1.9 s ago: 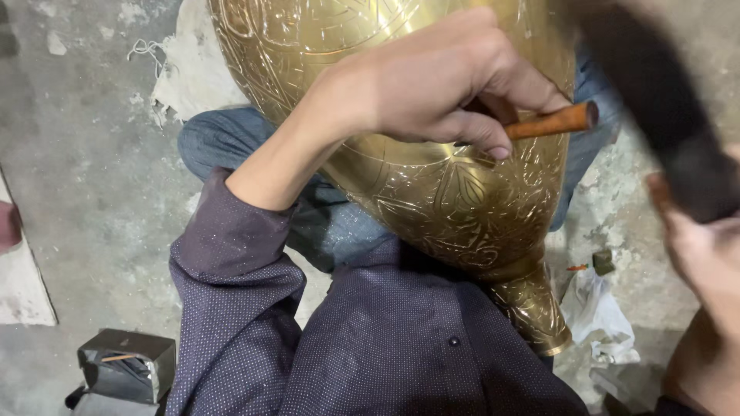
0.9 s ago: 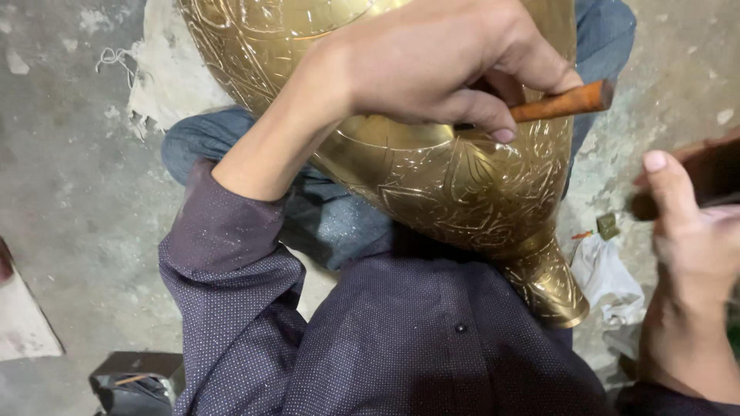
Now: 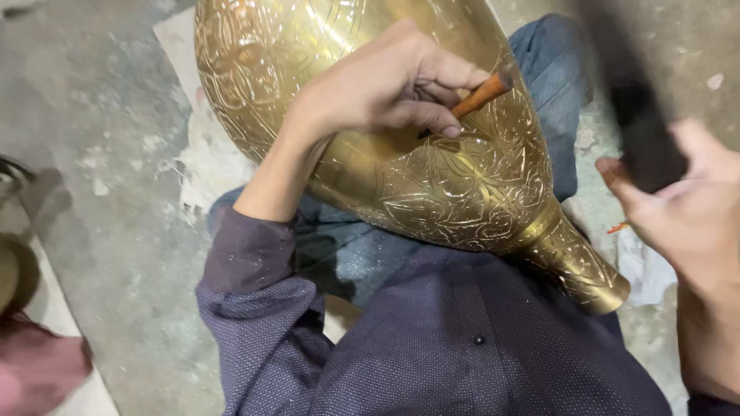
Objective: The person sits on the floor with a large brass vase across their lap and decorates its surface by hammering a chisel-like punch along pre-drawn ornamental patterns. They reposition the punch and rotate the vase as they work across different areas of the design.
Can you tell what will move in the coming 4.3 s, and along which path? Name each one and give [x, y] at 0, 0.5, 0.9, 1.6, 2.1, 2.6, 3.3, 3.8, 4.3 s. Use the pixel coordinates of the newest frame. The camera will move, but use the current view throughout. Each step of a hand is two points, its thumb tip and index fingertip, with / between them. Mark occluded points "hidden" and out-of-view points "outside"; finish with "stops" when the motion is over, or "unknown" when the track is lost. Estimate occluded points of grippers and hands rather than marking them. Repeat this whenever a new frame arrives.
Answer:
orange-handled engraving punch: [468, 105] [450, 104] [444, 112] [456, 127] [466, 144] [475, 154] [481, 168] [484, 178] [483, 181]
dark wooden mallet stick: [630, 92] [597, 135] [600, 96] [659, 155] [660, 181] [650, 128] [685, 220] [685, 211] [665, 135]
left hand: [460, 132]/[477, 104] [440, 128]/[475, 98] [438, 125]/[475, 102] [447, 147]/[480, 123] [452, 168]/[446, 137] [464, 182]/[482, 149] [464, 192]/[487, 164] [468, 195]/[511, 166] [465, 202]/[496, 183]
right hand: [601, 165]/[626, 166] [584, 162]/[613, 155] [576, 162]/[606, 152] [577, 171]/[605, 164] [588, 183]/[619, 186] [616, 203]/[634, 209] [622, 205]/[643, 195] [628, 212]/[649, 208] [623, 205]/[650, 209]

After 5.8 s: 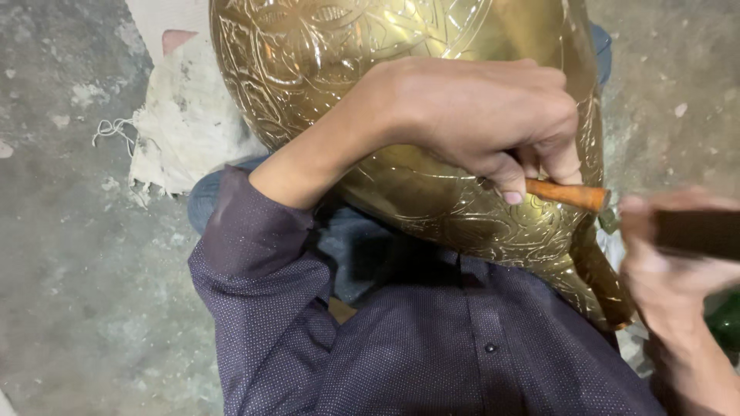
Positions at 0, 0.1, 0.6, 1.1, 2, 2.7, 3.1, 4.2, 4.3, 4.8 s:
large engraved brass vase: [416, 110] [416, 110] [416, 110] [416, 110] [416, 110] [391, 84] [392, 76] [385, 81] [383, 83] [395, 81]
orange-handled engraving punch: [546, 190] [540, 190] [532, 186] [365, 59] [120, 100] [140, 120] [152, 118] hidden hidden [194, 151]
dark wooden mallet stick: [700, 231] [654, 146] [597, 129] [699, 130] [526, 168] [542, 222] hidden hidden hidden hidden
left hand: [515, 204]/[540, 188] [513, 209]/[541, 188] [507, 199]/[531, 178] [388, 83]/[394, 63] [140, 99]/[144, 89] [151, 116]/[155, 105] [168, 122]/[169, 99] [209, 151]/[219, 120] [217, 145]/[220, 117] [201, 138]/[196, 131]
right hand: [635, 206]/[662, 218] [634, 206]/[654, 217] [616, 200]/[651, 212] [595, 169]/[610, 181] [501, 174]/[509, 156] outside outside outside outside outside

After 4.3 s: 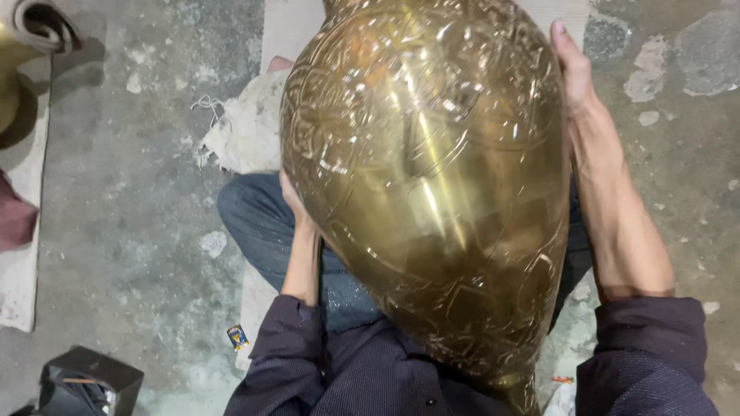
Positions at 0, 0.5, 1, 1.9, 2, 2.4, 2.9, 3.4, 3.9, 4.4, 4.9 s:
large engraved brass vase: [428, 168] [434, 174] [446, 199] stops
orange-handled engraving punch: hidden [270, 153] [289, 143] [504, 173] [503, 173] [497, 172] [502, 181] [507, 185] [510, 187] [520, 195] [530, 204]
dark wooden mallet stick: hidden hidden hidden [585, 242] [572, 236] [570, 199] [610, 163] [593, 154] [577, 147] [656, 205] [680, 249]
left hand: [289, 155]/[301, 136] [279, 145]/[279, 139] [310, 152]/[300, 127] [499, 192]/[527, 143] [498, 193]/[528, 144] [496, 196]/[526, 132] [497, 204]/[532, 152] [502, 207]/[535, 156] [505, 204]/[534, 158] [517, 219]/[544, 172] [521, 221]/[557, 185]
right hand: [562, 17]/[518, 30] [614, 81]/[565, 63] [554, 246]/[553, 238] [534, 286]/[531, 273] [524, 285]/[526, 276] [551, 259]/[571, 245] [627, 219]/[631, 226] [614, 214]/[618, 197] [622, 217]/[641, 204] [626, 221]/[639, 225] [639, 235]/[649, 227]

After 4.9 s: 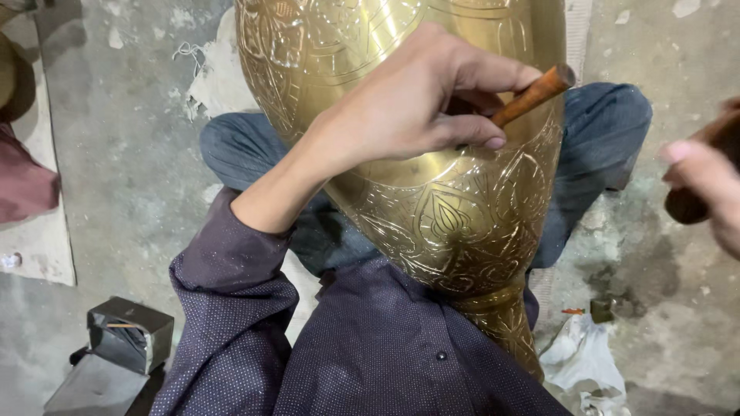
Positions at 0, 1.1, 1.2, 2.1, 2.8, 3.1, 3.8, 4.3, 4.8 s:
orange-handled engraving punch: [515, 110] [528, 130] [530, 132] [532, 146] [537, 155] [539, 160] [557, 167] [548, 169] [506, 175]
dark wooden mallet stick: [715, 162] outside [679, 105] [693, 128] [735, 272] [739, 271] outside [727, 300] [698, 298]
left hand: [506, 132]/[545, 82] [521, 153]/[563, 104] [520, 163]/[555, 122] [518, 173]/[552, 132] [522, 181]/[571, 144] [525, 181]/[571, 149] [538, 185]/[589, 137] [524, 191]/[572, 162] [491, 205]/[526, 179]
right hand: [667, 153]/[683, 144] [697, 188]/[706, 216] [701, 192]/[710, 225] [703, 223]/[704, 246] [720, 236]/[717, 259] [711, 245]/[721, 271] [706, 275]/[714, 290] [672, 279]/[694, 286] [626, 279]/[656, 284]

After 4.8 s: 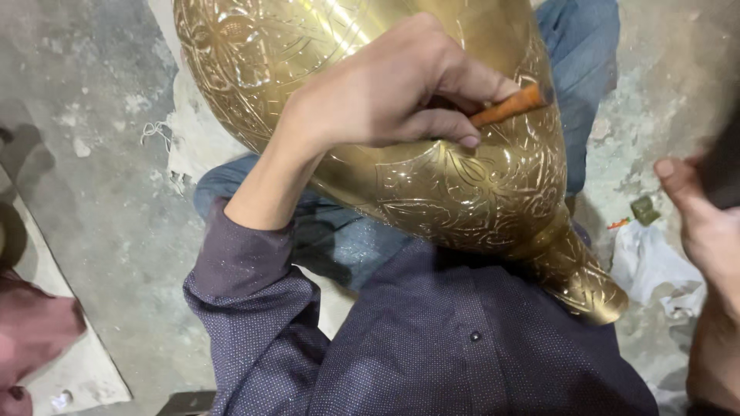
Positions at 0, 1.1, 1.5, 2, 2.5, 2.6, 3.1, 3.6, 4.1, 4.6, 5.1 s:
orange-handled engraving punch: [486, 117] [514, 124] [522, 133] [530, 147] [530, 158] [530, 159] [547, 162] [536, 166] [534, 169] [525, 172] [518, 174]
dark wooden mallet stick: [723, 162] [671, 108] [723, 209] [728, 209] [723, 127] [739, 223] outside [722, 130] [733, 225] [737, 231] [727, 228]
left hand: [483, 151]/[507, 112] [497, 150]/[547, 104] [501, 163]/[526, 131] [505, 174]/[537, 138] [501, 181]/[538, 148] [501, 184]/[540, 152] [516, 165]/[523, 148] [506, 177]/[519, 151] [505, 169]/[501, 159] [506, 165]/[463, 158] [493, 178]/[465, 164]
right hand: [644, 174]/[675, 166] [645, 189]/[678, 184] [671, 203]/[679, 208] [683, 202]/[683, 218] [672, 212]/[692, 218] [684, 217]/[688, 224] [690, 219]/[710, 205] [668, 218]/[679, 220] [680, 214]/[687, 214] [691, 211]/[691, 221] [663, 197]/[697, 202]

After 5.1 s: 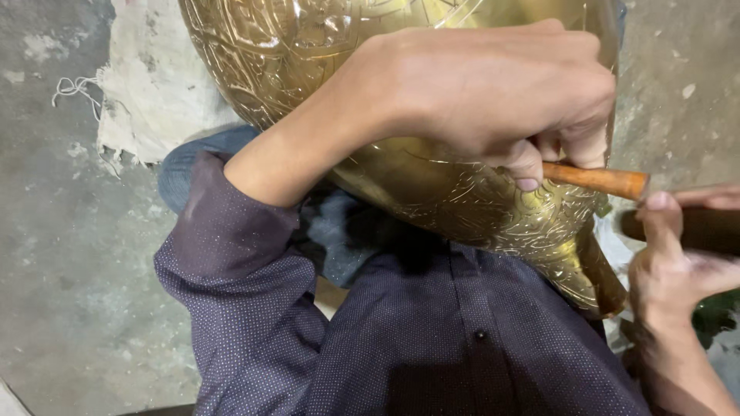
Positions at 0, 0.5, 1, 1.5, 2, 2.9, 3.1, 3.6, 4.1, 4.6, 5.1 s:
large engraved brass vase: [410, 87] [410, 87] [410, 87] [410, 87] [410, 87] [387, 57] [386, 54] [385, 55] [390, 48] [380, 45] [380, 52]
orange-handled engraving punch: [572, 176] [566, 176] [551, 177] [322, 57] [171, 63] [98, 65] [98, 67] [110, 80] [119, 98] [184, 132] [165, 129]
dark wooden mallet stick: [705, 229] [706, 222] [711, 218] [725, 100] [564, 146] [571, 184] stops
left hand: [542, 177]/[511, 161] [537, 188]/[523, 168] [515, 183]/[538, 163] [346, 82]/[342, 80] [187, 62]/[201, 54] [135, 73]/[128, 53] [134, 73]/[129, 60] [148, 89]/[133, 75] [148, 106]/[139, 97] [192, 131]/[196, 111] [169, 129]/[177, 119]
right hand: [648, 198]/[676, 204] [644, 199]/[667, 204] [639, 192]/[665, 203] [617, 155]/[656, 151] [534, 150]/[538, 128] outside outside outside outside outside outside

